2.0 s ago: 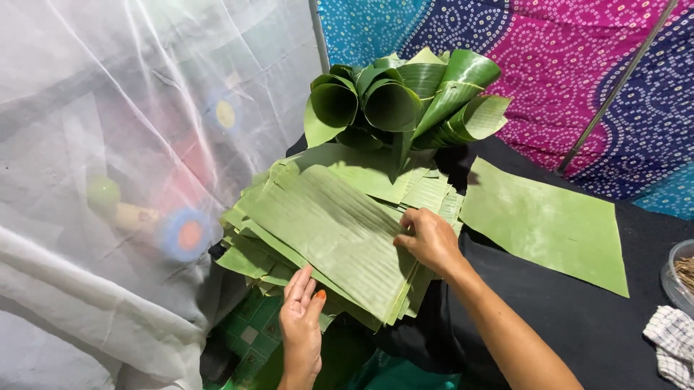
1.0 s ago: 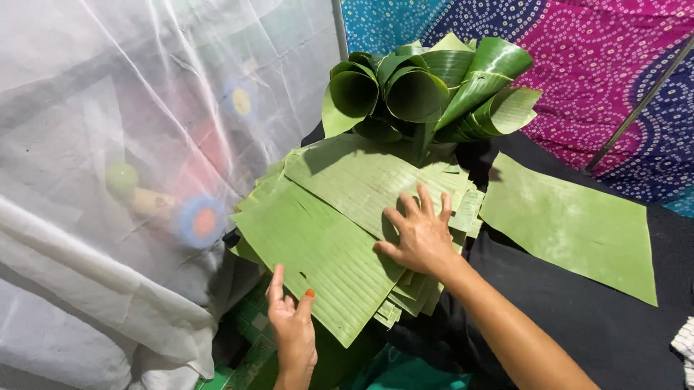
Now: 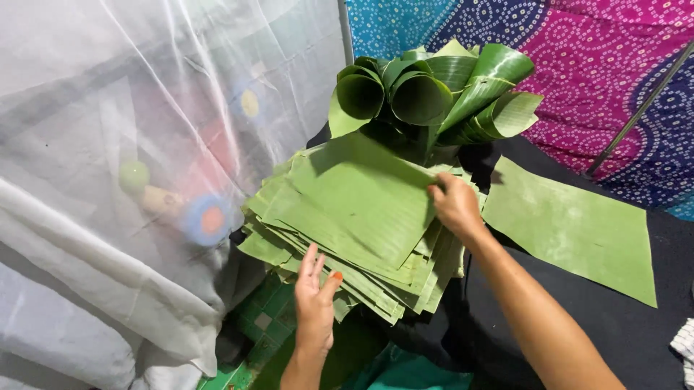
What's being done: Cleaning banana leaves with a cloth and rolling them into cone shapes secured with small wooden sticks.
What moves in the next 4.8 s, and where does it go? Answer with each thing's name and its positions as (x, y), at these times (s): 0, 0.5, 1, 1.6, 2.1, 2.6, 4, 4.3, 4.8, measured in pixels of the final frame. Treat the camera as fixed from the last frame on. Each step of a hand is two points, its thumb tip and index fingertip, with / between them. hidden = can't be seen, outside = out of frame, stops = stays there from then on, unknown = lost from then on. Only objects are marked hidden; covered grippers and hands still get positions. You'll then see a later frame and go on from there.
yellow-green banana leaf piece: hidden hidden (330, 230) (356, 226) (346, 233) (353, 227) (386, 233) (401, 244) (480, 267)
green banana leaf piece with small slit: (363, 200) (418, 180) (418, 180) (418, 180) (418, 180) (418, 180) hidden hidden hidden
bunch of flat banana leaf pieces: (331, 255) (331, 255) (322, 240) (346, 244) (333, 244) (335, 243) (326, 216) stops
left hand: (338, 281)/(315, 247) (320, 269)/(311, 251) (312, 248)/(298, 248) (314, 247)/(305, 236) (306, 259)/(295, 247) (314, 262)/(311, 254) (315, 233)/(298, 211) (314, 231)/(314, 224) (389, 230)/(394, 221)
right hand: (432, 190)/(431, 187) (390, 242)/(385, 227) (403, 226)/(390, 213) (447, 220)/(437, 214) (450, 223)/(430, 233) (498, 229)/(497, 227) (453, 236)/(454, 228) (474, 248)/(472, 239) (565, 289)/(568, 280)

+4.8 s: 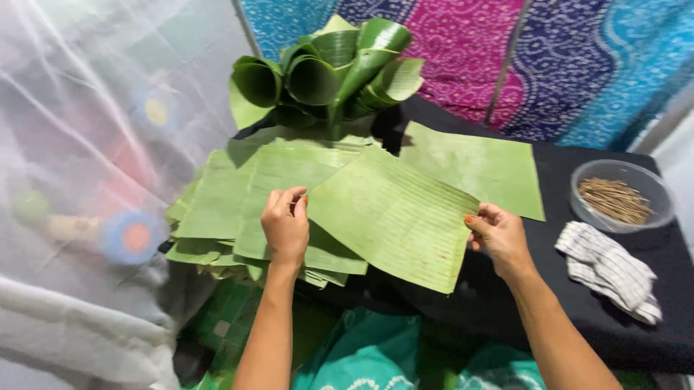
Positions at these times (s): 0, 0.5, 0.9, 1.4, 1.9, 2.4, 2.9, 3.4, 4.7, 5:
yellow-green banana leaf piece: (393, 217) (501, 231) (516, 251) (494, 260) (497, 254) (491, 241) (490, 244) (482, 249) (482, 249) (490, 237)
left hand: (305, 201)/(307, 191) (418, 201)/(421, 180) (453, 245)/(433, 226) (430, 272)/(442, 255) (423, 243)/(439, 227) (422, 228)/(441, 216) (422, 227)/(443, 219) (440, 232)/(444, 225) (447, 215)/(450, 209) (447, 210)/(450, 200)
right hand: (466, 220)/(467, 212) (582, 270)/(584, 262) (553, 314)/(564, 300) (507, 331)/(504, 309) (556, 242)/(583, 216) (560, 245)/(565, 228) (579, 227)/(559, 237) (529, 215)/(528, 207) (524, 232)/(514, 229) (551, 221)/(574, 201)

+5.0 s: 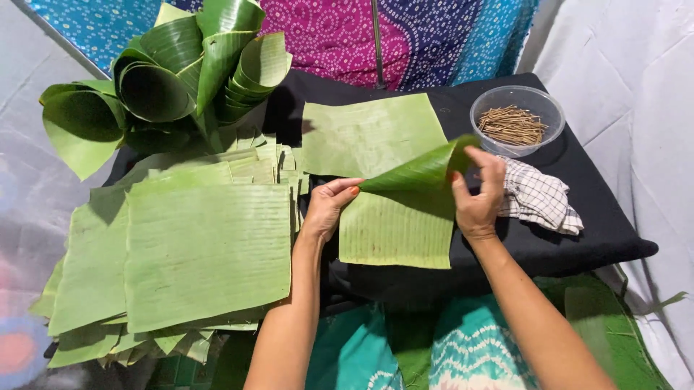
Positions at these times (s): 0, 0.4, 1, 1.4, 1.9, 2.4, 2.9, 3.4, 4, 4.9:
yellow-green banana leaf piece: (403, 206) (410, 200) (426, 218) (423, 202) (418, 216) (412, 209) (425, 221) (418, 219) (398, 191) (372, 149)
left hand: (357, 191)/(358, 180) (360, 186)/(363, 175) (359, 188)/(370, 184) (361, 194)/(365, 183) (356, 200)/(364, 185) (354, 198)/(361, 182) (377, 225)/(384, 212) (378, 247)/(390, 221) (382, 255)/(395, 220) (387, 211)/(380, 203)
right hand: (452, 173)/(465, 148) (442, 181)/(456, 151) (439, 210)/(438, 188) (454, 187)/(441, 159) (432, 200)/(431, 189) (436, 202)/(432, 185) (429, 204)/(426, 189) (436, 194)/(401, 195) (403, 152)/(388, 153) (424, 109)/(404, 99)

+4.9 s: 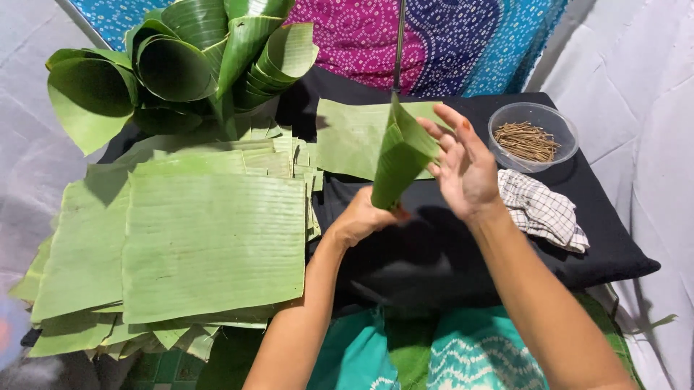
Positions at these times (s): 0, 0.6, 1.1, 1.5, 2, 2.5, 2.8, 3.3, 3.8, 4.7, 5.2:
yellow-green banana leaf piece: (399, 155) (417, 152) (437, 142) (392, 178) (384, 196) (382, 196) (382, 197) (381, 193) (391, 174) stops
left hand: (409, 219)/(401, 211) (410, 218)/(402, 208) (410, 211)/(407, 177) (405, 191)/(386, 169) (406, 218)/(402, 203) (404, 211)/(399, 199) (403, 208)/(401, 198) (400, 205)/(396, 193) (404, 185)/(392, 171) (395, 180)/(382, 166) (394, 180)/(380, 167)
right hand: (466, 119)/(440, 107) (400, 170)/(407, 150) (396, 168)/(407, 152) (395, 221)/(397, 211) (396, 235)/(405, 222) (413, 226)/(413, 207) (409, 228)/(409, 204) (417, 217)/(412, 197) (507, 144)/(513, 142) (518, 147)/(522, 148) (515, 155)/(518, 156)

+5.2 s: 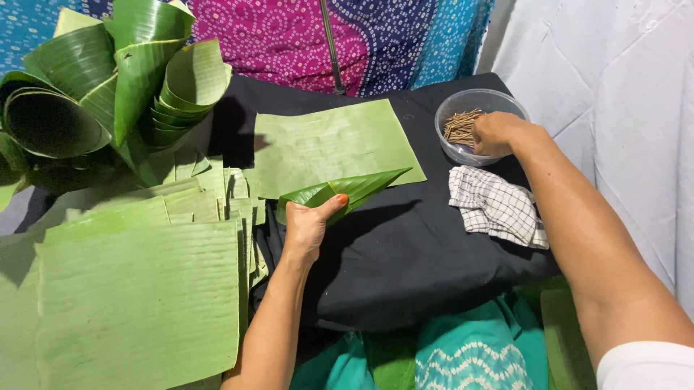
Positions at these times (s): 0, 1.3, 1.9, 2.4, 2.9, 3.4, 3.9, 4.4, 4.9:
yellow-green banana leaf piece: (340, 192) (328, 190) (331, 192) (333, 193) (337, 190) (344, 202) (355, 174) (345, 184) (368, 193)
left hand: (347, 201)/(332, 187) (338, 202)/(328, 195) (341, 205)/(333, 198) (343, 197)/(331, 192) (346, 197)/(333, 191) (352, 211)/(347, 198) (341, 197)/(338, 189) (379, 219)/(341, 158) (375, 219)/(342, 171)
right hand: (479, 148)/(483, 148) (356, 195)/(352, 192) (355, 194)/(353, 191) (359, 198)/(356, 193) (356, 197)/(355, 191) (388, 213)/(374, 189) (399, 192)/(399, 184) (374, 200)/(373, 182) (403, 198)/(397, 159)

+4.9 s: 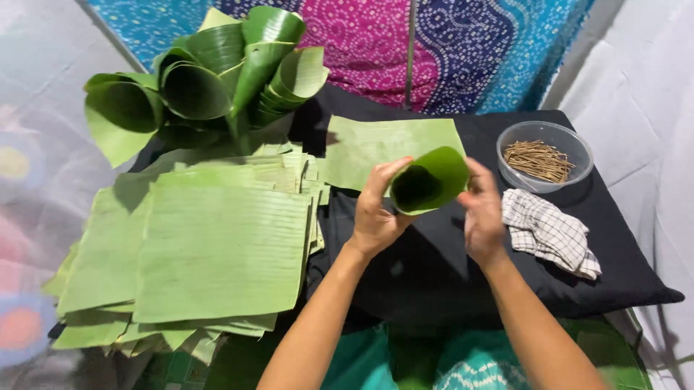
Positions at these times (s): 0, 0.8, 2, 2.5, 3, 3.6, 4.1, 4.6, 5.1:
yellow-green banana leaf piece: (428, 182) (461, 251) (371, 287) (347, 260) (322, 219) (268, 173) (201, 140) (153, 135) (116, 126)
left hand: (431, 205)/(412, 158) (417, 286)/(424, 276) (269, 245)/(272, 242) (246, 229)/(255, 213) (216, 187)/(223, 182) (165, 144)/(191, 139) (108, 88)/(143, 94) (65, 85)/(120, 106) (65, 125)/(77, 115)
right hand: (458, 192)/(457, 158) (480, 225)/(472, 199) (405, 285)/(393, 252) (392, 262)/(372, 240) (371, 218)/(356, 192) (305, 174)/(294, 145) (239, 132)/(230, 107) (174, 133)/(167, 106) (134, 145)/(147, 101)

